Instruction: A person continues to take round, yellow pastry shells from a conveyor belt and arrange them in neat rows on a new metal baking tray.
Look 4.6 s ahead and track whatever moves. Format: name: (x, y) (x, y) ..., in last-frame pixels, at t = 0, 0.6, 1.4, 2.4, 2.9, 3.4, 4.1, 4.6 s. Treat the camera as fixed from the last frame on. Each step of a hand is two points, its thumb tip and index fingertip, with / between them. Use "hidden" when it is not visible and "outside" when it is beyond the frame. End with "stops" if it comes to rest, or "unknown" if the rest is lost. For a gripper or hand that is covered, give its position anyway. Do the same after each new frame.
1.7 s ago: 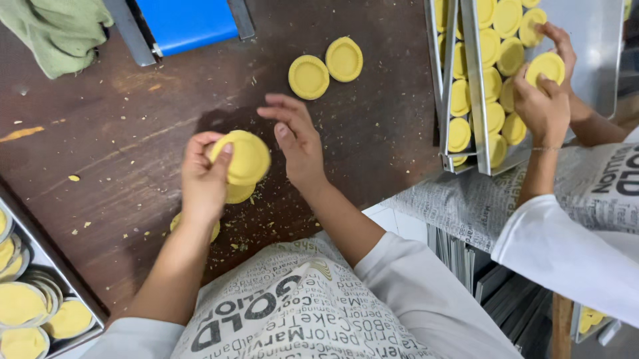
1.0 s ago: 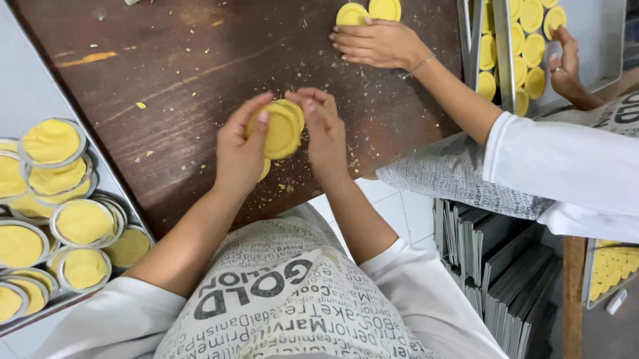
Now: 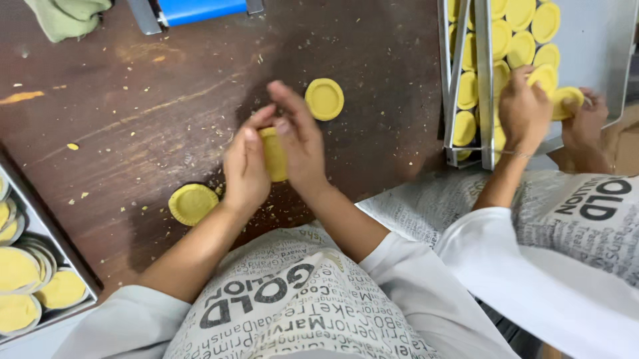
round yellow pastry shell: (274, 154) (236, 184) (317, 97) (364, 83) stops
round yellow pastry shell: (193, 203) (193, 203) (254, 125) (198, 235) (263, 164) (327, 87) stops
round yellow pastry shell: hidden hidden hidden hidden hidden hidden (199, 31) (177, 203)
left hand: (245, 130)/(264, 104) (198, 165)/(231, 161) (250, 135)/(244, 111) (175, 191)/(192, 140) (250, 120)/(259, 114) (197, 51)/(216, 49) (190, 39)/(184, 35) (140, 183)/(175, 132)
right hand: (285, 130)/(278, 98) (218, 184)/(218, 152) (327, 84)/(289, 71) (224, 182)/(219, 154) (253, 126)/(247, 100) (373, 110)/(399, 99) (231, 166)/(229, 158) (187, 183)/(185, 139)

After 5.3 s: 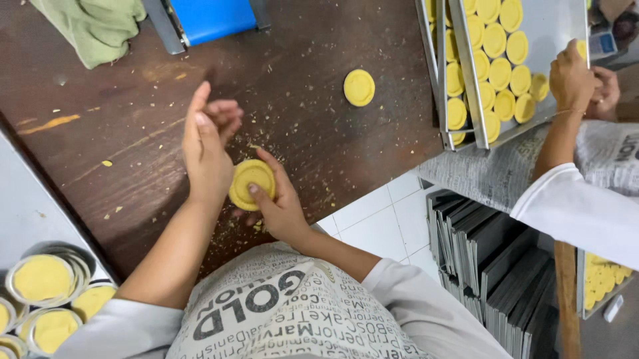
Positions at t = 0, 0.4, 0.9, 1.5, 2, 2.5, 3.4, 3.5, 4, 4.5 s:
round yellow pastry shell: (252, 184) (336, 53) (336, 53) (336, 53) (336, 53) hidden hidden hidden hidden hidden
round yellow pastry shell: hidden hidden hidden outside (203, 224) (238, 215) (369, 65) (369, 65) (369, 65) hidden
left hand: (197, 122)/(210, 94) (195, 119)/(212, 105) (208, 128)/(217, 117) (216, 6)/(202, 4) (187, 185)/(178, 124) (233, 165)/(244, 152) (202, 124)/(209, 111) (218, 132)/(220, 119) (244, 200)/(238, 176) (239, 204)/(235, 181)
right hand: (257, 189)/(264, 151) (304, 136)/(306, 119) (326, 117)/(323, 109) (273, 177)/(265, 172) (233, 172)/(229, 144) (239, 163)/(229, 142) (268, 144)/(261, 125) (261, 150)/(253, 138) (259, 156)/(254, 148) (256, 180)/(253, 167)

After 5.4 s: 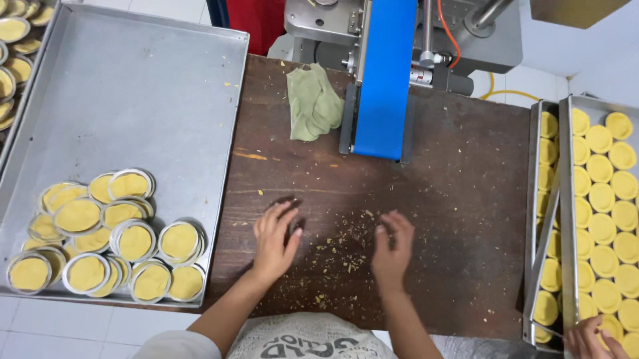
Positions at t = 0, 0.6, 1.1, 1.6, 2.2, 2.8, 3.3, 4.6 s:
round yellow pastry shell: hidden hidden hidden (404, 120) (404, 120) (373, 168) (373, 170) (353, 220)
left hand: (298, 233)/(297, 213) (200, 173)/(124, 104) unknown
right hand: (385, 233)/(386, 222) (569, 308)/(562, 285) (488, 281)/(470, 257) (484, 279)/(466, 256) (483, 281)/(467, 259) (475, 277)/(462, 260) (474, 279)/(461, 263) (360, 224)/(364, 216)

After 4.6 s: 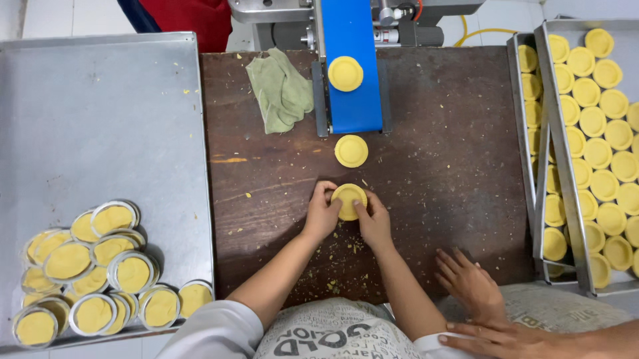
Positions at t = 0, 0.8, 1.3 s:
round yellow pastry shell: (348, 201) (329, 240) (329, 240)
left hand: (340, 205)/(337, 191) (312, 201)/(306, 178) unknown
right hand: (356, 204)/(358, 195) (350, 228)/(351, 215) (474, 291)/(421, 278)

